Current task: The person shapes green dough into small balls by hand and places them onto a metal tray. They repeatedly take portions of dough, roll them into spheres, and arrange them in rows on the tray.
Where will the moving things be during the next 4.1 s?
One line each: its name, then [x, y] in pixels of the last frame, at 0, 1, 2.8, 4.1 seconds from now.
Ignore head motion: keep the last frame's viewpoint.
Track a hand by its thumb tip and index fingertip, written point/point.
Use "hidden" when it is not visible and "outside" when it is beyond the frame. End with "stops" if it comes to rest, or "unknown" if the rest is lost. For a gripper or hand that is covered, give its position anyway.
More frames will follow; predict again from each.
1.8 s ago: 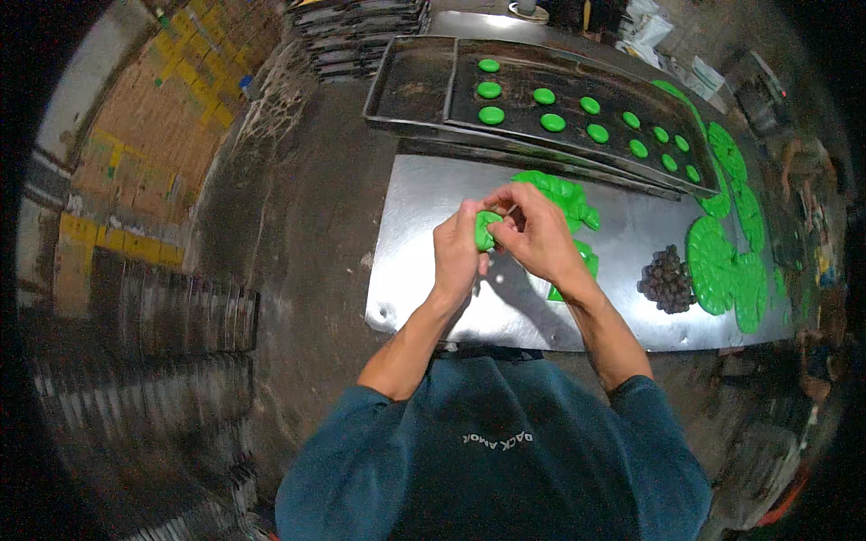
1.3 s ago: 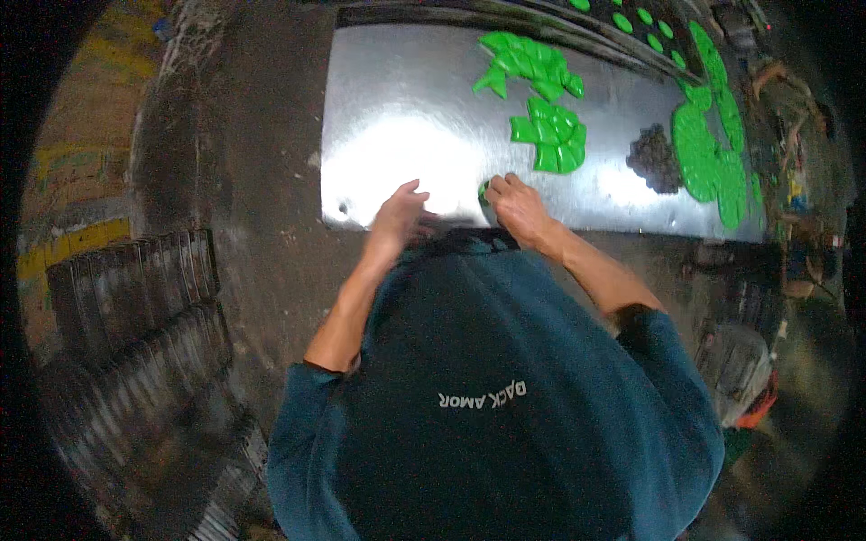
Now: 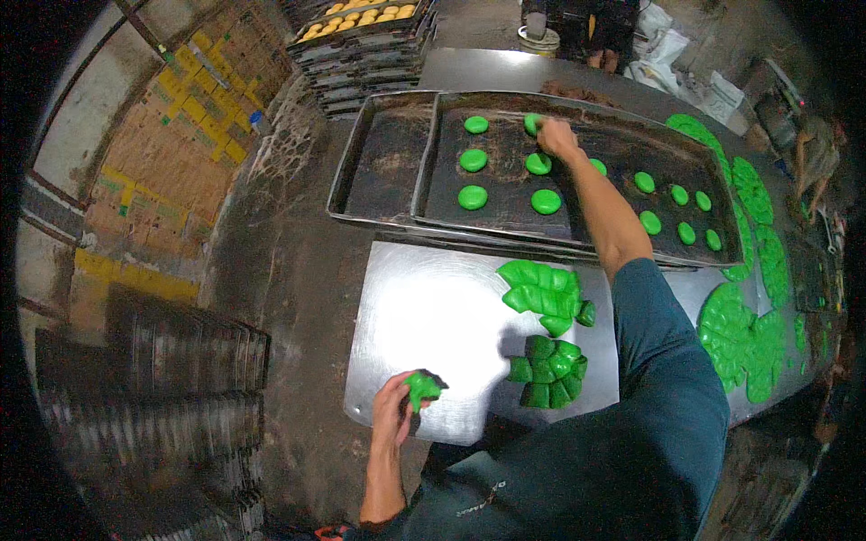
green dough bun: [422, 390] [491, 352] [453, 381] [428, 372]
left hand: [408, 385]/[413, 374] [477, 353]/[476, 357] [448, 401]/[452, 368] [397, 352]/[436, 353]
right hand: [539, 131]/[540, 122] [499, 344]/[485, 357] [464, 413]/[453, 406] [432, 381]/[429, 366]

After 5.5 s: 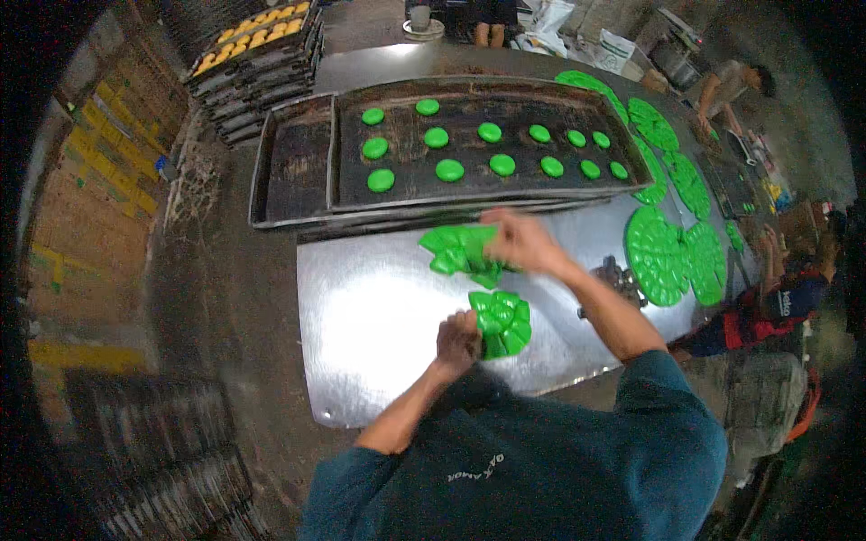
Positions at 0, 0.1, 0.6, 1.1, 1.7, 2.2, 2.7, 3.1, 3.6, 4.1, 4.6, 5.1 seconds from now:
green dough bun: [480, 241] [494, 134] [485, 102] stops
green dough bun: hidden hidden [381, 326] [429, 320] [423, 310] [446, 290] [426, 314] [409, 306] [393, 310] [452, 375] [513, 224] [557, 85]
left hand: [479, 330]/[473, 325] [468, 338]/[460, 337] [369, 322]/[365, 308] [397, 308]/[417, 315] [427, 310]/[426, 303] [436, 288]/[449, 278] [418, 344]/[412, 313] [384, 289]/[416, 298] [367, 301]/[402, 300] [318, 391]/[324, 382] [405, 291]/[392, 284] [399, 353]/[387, 327]
right hand: [489, 249]/[487, 222] [499, 144]/[500, 132] [389, 219]/[388, 218] [453, 290]/[450, 306] [583, 286]/[586, 287] [469, 286]/[465, 273] [440, 345]/[430, 334] [420, 339]/[416, 327] [397, 351]/[382, 335] [464, 385]/[452, 375] [436, 380]/[428, 357] [564, 88]/[568, 78]

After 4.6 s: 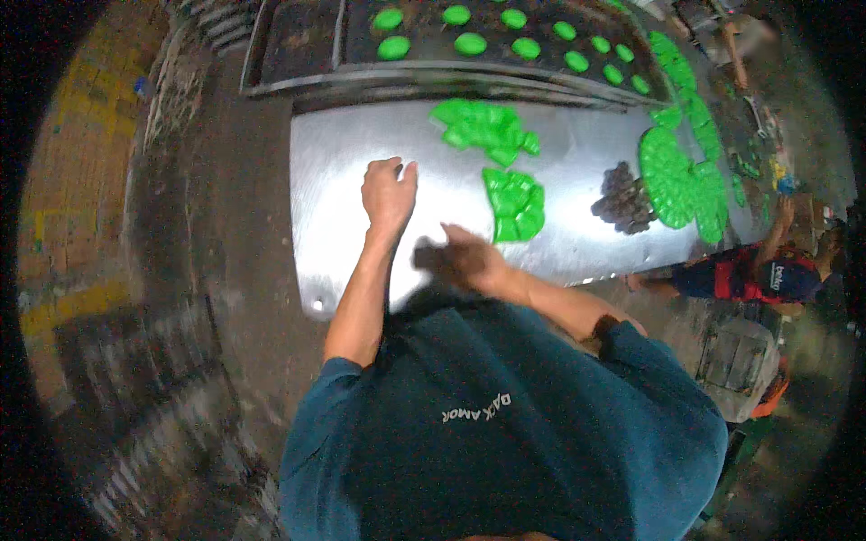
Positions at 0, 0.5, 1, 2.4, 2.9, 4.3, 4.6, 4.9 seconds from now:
green dough bun: [529, 104] outside [553, 8] stops
green dough bun: hidden [406, 230] [425, 162] [524, 164] [471, 179] [466, 261] [457, 266] [529, 145]
left hand: [412, 166]/[396, 162] [404, 235]/[390, 206] [416, 161]/[412, 150] [508, 155]/[513, 152] [472, 183]/[470, 161] [408, 255]/[407, 249] [307, 300]/[311, 292] [393, 204]/[381, 199]
right hand: [443, 264]/[436, 238] outside [442, 124]/[440, 123] [538, 163]/[541, 146] [483, 206]/[481, 189] [484, 272]/[474, 267] [441, 234]/[432, 195] [443, 258]/[440, 235]

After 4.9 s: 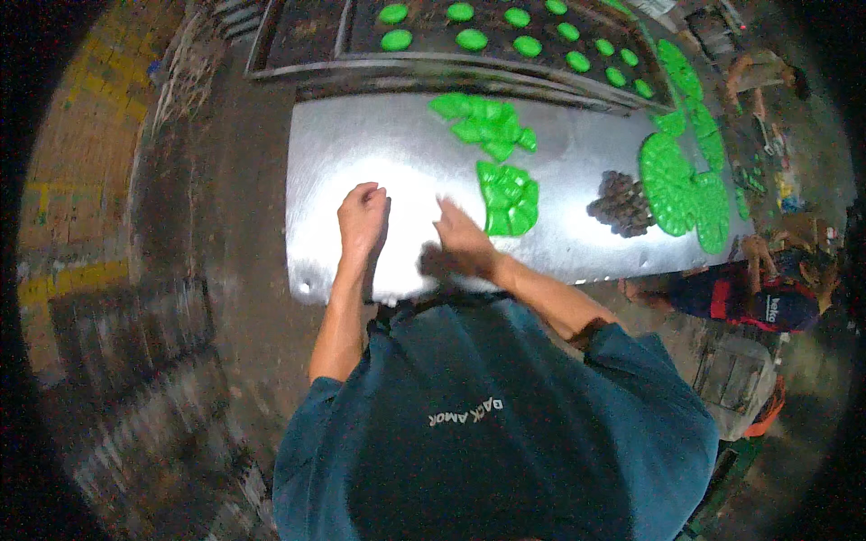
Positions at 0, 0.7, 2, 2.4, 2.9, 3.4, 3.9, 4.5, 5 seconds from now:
green dough bun: [522, 133] [611, 5] [588, 18] stops
green dough bun: hidden [350, 232] [461, 184] [513, 157] [478, 153] [431, 176] [427, 157] [440, 244] [557, 99]
dark brown filling ball: hidden hidden hidden [586, 147] [484, 151] hidden hidden hidden hidden
left hand: [383, 190]/[372, 186] [355, 225]/[346, 214] [453, 183]/[453, 178] [500, 151]/[505, 150] [484, 151]/[477, 136] [400, 154]/[431, 156] [388, 131]/[434, 136] [324, 259]/[330, 251] [327, 260]/[335, 253]
right hand: [432, 247]/[431, 224] [608, 11]/[613, 4] [589, 179]/[595, 180] [590, 158]/[590, 151] [497, 149]/[495, 135] [453, 177]/[446, 149] [441, 158]/[435, 137] [458, 249]/[446, 244] [432, 243]/[424, 217]

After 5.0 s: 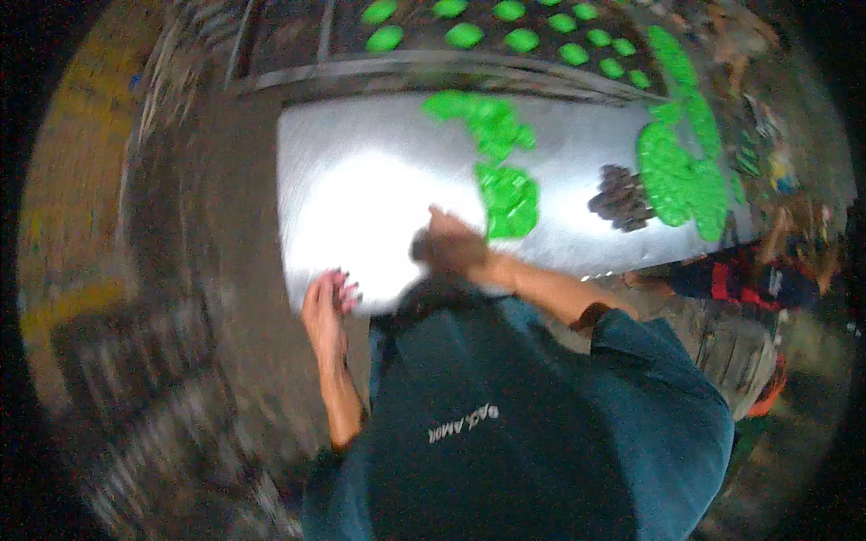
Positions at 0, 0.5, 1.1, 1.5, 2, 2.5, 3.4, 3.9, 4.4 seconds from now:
green dough bun: outside outside outside outside outside [396, 100] [656, 400] [652, 467] [685, 443]
green dough bun: outside outside outside outside outside [462, 86] [641, 425] [635, 483] [671, 457]
green dough bun: outside outside outside outside outside [535, 72] [630, 453] [618, 502] [659, 475]
green dough bun: [576, 7] [576, 7] [576, 7] [581, 7] [588, 7] [586, 74] [624, 475] [610, 516] [653, 489]
green dough bun: [552, 97] [617, 8] [605, 19] [605, 19] [605, 16] [614, 73] [617, 488] [603, 525] [649, 499]
green dough bun: [624, 47] [624, 47] [609, 46] [617, 47] [619, 44] [628, 108] [597, 498] [590, 528] [640, 504]
dark metal baking tray: [505, 23] [505, 23] [505, 23] [481, 28] [512, 19] [506, 131] [613, 433] [625, 475] [660, 459]
left hand: [324, 282]/[332, 273] [364, 240]/[368, 237] [310, 78]/[298, 78] [297, 68]/[281, 68] [320, 77]/[323, 47] [304, 298]/[279, 266] [647, 376]/[655, 361] [681, 421]/[682, 424] [706, 420]/[705, 419]
right hand: [430, 253]/[420, 227] [617, 17]/[620, 12] [602, 43]/[604, 36] outside [582, 125]/[557, 132] [573, 227]/[567, 227] [584, 481]/[582, 478] [602, 498]/[601, 494] [645, 480]/[643, 477]

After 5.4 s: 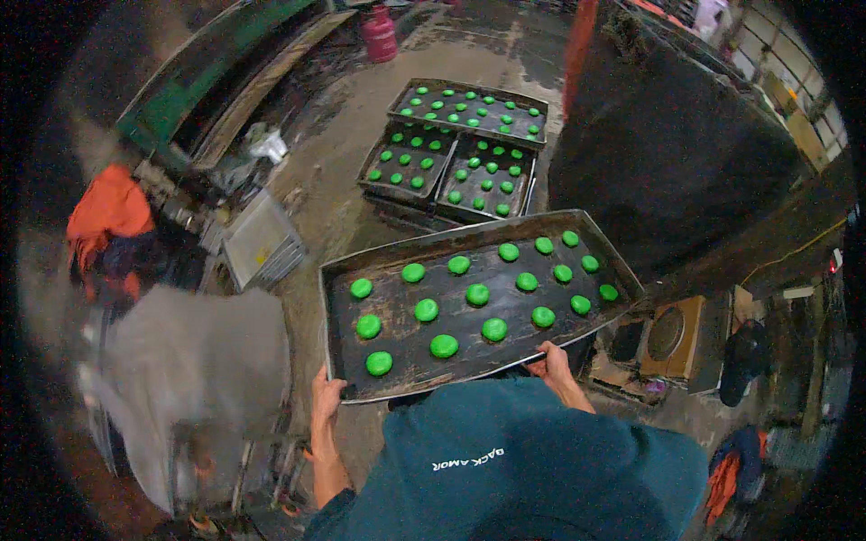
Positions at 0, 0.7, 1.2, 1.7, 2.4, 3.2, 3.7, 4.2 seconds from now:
green dough bun: [413, 272] [422, 178] [426, 158] [429, 159] [417, 138] stops
green dough bun: [459, 265] [453, 185] [456, 165] [461, 166] [446, 145] stops
green dough bun: [509, 252] [487, 185] [492, 161] [500, 164] [486, 151] stops
green dough bun: [544, 245] [512, 187] [519, 161] [529, 165] [518, 161] stops
green dough bun: [571, 238] [529, 186] [539, 158] [551, 163] [547, 169] stops
green dough bun: [590, 264] [535, 207] [539, 180] [551, 186] stops
dark metal baking tray: [474, 298] [455, 225] [457, 209] [461, 213] [451, 200] [466, 195] [467, 188] [477, 169]
green dough bun: [534, 122] [534, 122] [534, 122] [534, 122] [555, 140] [552, 129] stops
dark metal baking tray: [470, 110] [470, 110] [470, 110] [470, 110] [470, 110] [470, 110] [497, 111] [492, 110]
left hand: [342, 378]/[337, 354] [349, 190]/[351, 186] [351, 180]/[352, 175] [351, 183]/[354, 180] [313, 281]/[307, 290] [371, 248]/[369, 255] [351, 241]/[348, 248] [350, 286]/[346, 284]
right hand: [541, 343]/[536, 348] [474, 266]/[473, 269] [462, 243]/[460, 247] [462, 242]/[456, 251] [555, 144]/[557, 133] [553, 205]/[556, 211] [565, 160]/[572, 165] [570, 158]/[581, 159]

